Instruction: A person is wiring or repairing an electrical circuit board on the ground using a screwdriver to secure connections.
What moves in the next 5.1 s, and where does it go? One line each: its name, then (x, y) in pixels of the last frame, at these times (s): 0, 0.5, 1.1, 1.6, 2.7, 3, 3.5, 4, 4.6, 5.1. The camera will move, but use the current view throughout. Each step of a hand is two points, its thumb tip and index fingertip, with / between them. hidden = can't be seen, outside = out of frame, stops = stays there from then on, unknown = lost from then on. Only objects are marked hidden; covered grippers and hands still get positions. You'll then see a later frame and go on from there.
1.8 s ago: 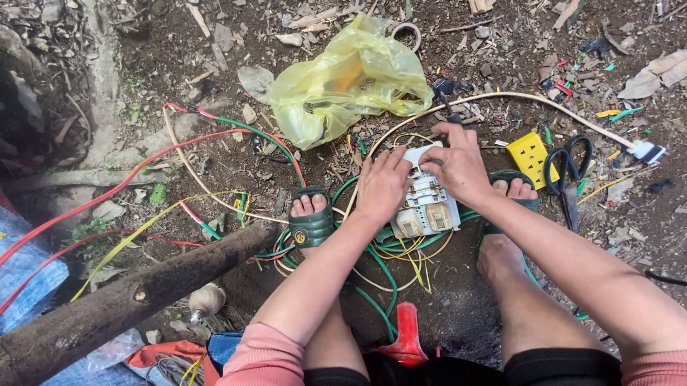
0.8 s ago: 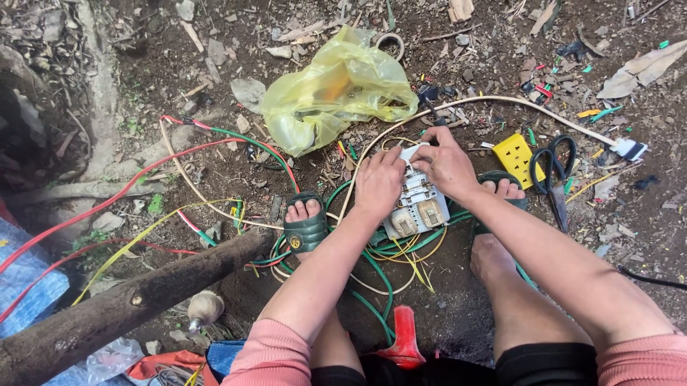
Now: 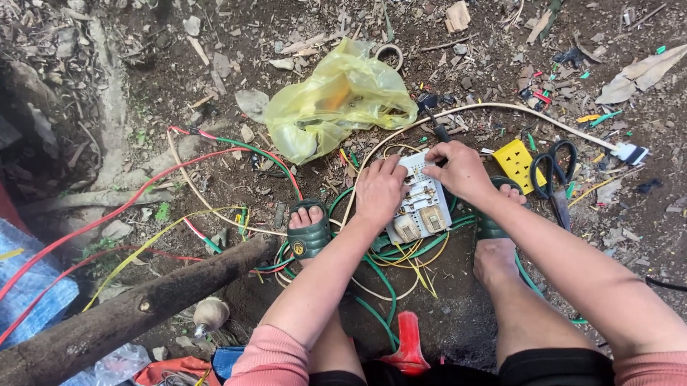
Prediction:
left hand: (405, 190)/(401, 176) (375, 199)/(371, 181) (394, 184)/(391, 175) (382, 193)/(382, 178) (387, 185)/(388, 183) (391, 189)/(387, 184) (394, 184)/(389, 183) (396, 186)/(390, 168) (398, 186)/(392, 178) (399, 185)/(391, 178)
right hand: (427, 171)/(430, 159) (422, 173)/(420, 165) (427, 176)/(424, 151) (416, 177)/(414, 162) (410, 184)/(408, 171) (409, 184)/(407, 172) (416, 181)/(415, 163) stops

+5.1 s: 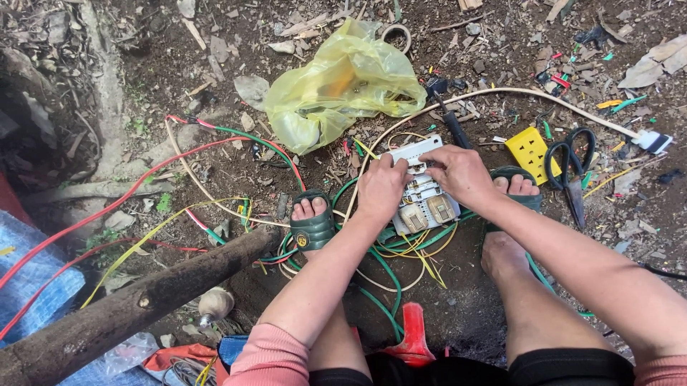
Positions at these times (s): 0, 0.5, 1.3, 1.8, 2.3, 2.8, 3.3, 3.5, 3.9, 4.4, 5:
right hand: (429, 172)/(422, 159) (425, 169)/(421, 159) (423, 155)/(428, 151) (426, 148)/(425, 149) (420, 166)/(419, 161) (418, 163)/(425, 164) (413, 162)/(421, 156) (391, 123)/(398, 124) (370, 85)/(371, 79) (374, 86)/(375, 84) (392, 115)/(391, 109)

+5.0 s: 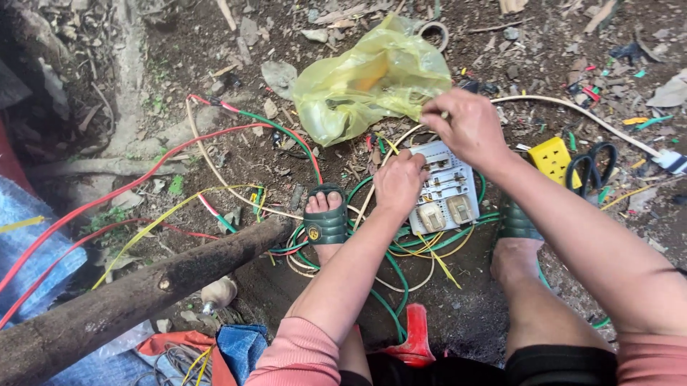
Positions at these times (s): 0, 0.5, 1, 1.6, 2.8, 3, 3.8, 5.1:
black-handled screwdriver: (480, 127) (480, 127) (480, 127) (477, 134) (462, 175) (465, 171) (458, 177) (455, 174)
right hand: (425, 118)/(425, 112) (452, 177)/(461, 175) (443, 164)/(452, 165) (484, 153)/(497, 144) (463, 180)/(462, 167) (466, 179)/(468, 164) (460, 184)/(460, 169) (457, 188)/(463, 175)

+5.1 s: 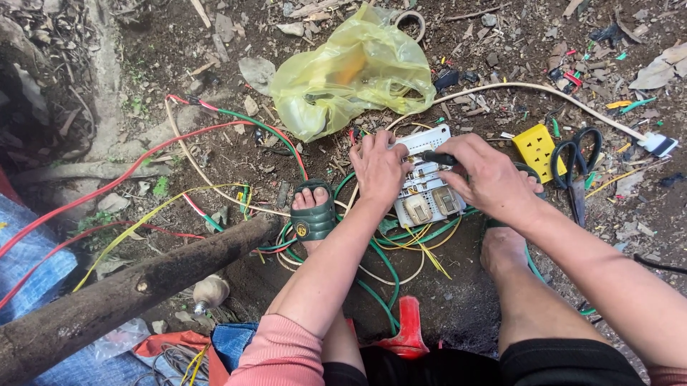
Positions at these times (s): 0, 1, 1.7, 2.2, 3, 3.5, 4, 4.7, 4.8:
black-handled screwdriver: (436, 158) (431, 159) (430, 157) (432, 162) (422, 164) stops
right hand: (440, 172)/(445, 159) (443, 180)/(441, 163) (436, 177)/(441, 166) (428, 173)/(452, 164) (425, 182)/(437, 173) (431, 177)/(439, 175) (432, 173)/(447, 167) (429, 172)/(441, 167) (427, 171)/(445, 172)

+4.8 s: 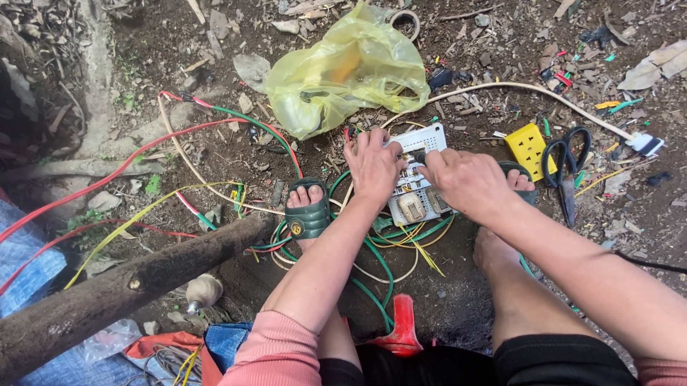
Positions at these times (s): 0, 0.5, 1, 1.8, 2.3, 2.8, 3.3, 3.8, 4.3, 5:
black-handled screwdriver: (420, 158) (417, 160) (437, 161) (466, 162) (470, 154) (461, 161) (459, 163) (457, 160) (459, 172) (464, 185)
left hand: (401, 164)/(398, 155) (399, 163)/(398, 155) (394, 174)/(392, 156) (393, 181)/(385, 155) (392, 182)/(385, 161) (397, 171)/(387, 161) (389, 168)/(385, 163) (342, 88)/(351, 82) (338, 85)/(341, 86) (369, 143)/(370, 133)
right hand: (424, 169)/(441, 170) (426, 170)/(438, 175) (442, 170)/(457, 171) (475, 172)/(478, 159) (475, 168)/(476, 155) (470, 171)/(470, 159) (465, 175)/(468, 160) (463, 172)/(466, 156) (467, 182)/(468, 166) (483, 192)/(478, 176)

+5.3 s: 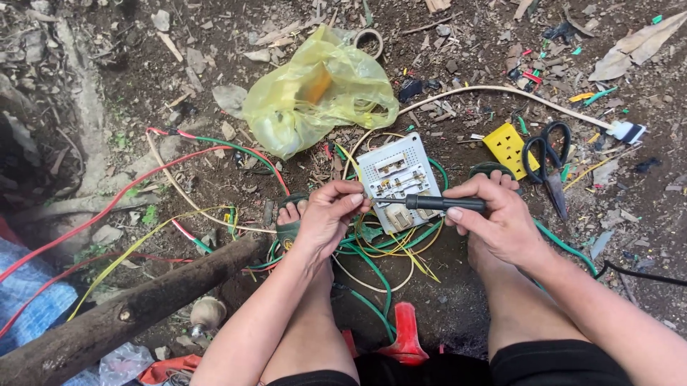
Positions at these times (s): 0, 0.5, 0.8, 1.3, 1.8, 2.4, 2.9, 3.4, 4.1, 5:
black-handled screwdriver: (433, 203) (425, 203) (425, 200) (421, 212) (417, 217) (423, 216) (429, 196) (408, 185) (399, 180) (406, 174)
left hand: (358, 196)/(358, 188) (362, 203)/(362, 195) (364, 203)/(362, 196) (378, 209)/(370, 183) (390, 223)/(382, 197) (386, 215)/(390, 213) (381, 187)/(389, 186) (382, 179)/(386, 177) (373, 180)/(380, 178) (362, 178)/(371, 176)
right hand: (454, 211)/(446, 192) (448, 209)/(439, 192) (447, 207)/(439, 190) (424, 223)/(414, 202) (421, 223)/(407, 204) (428, 223)/(413, 205) (440, 208)/(436, 188) (418, 199)/(415, 190) (405, 191)/(407, 189) (416, 187)/(417, 182)

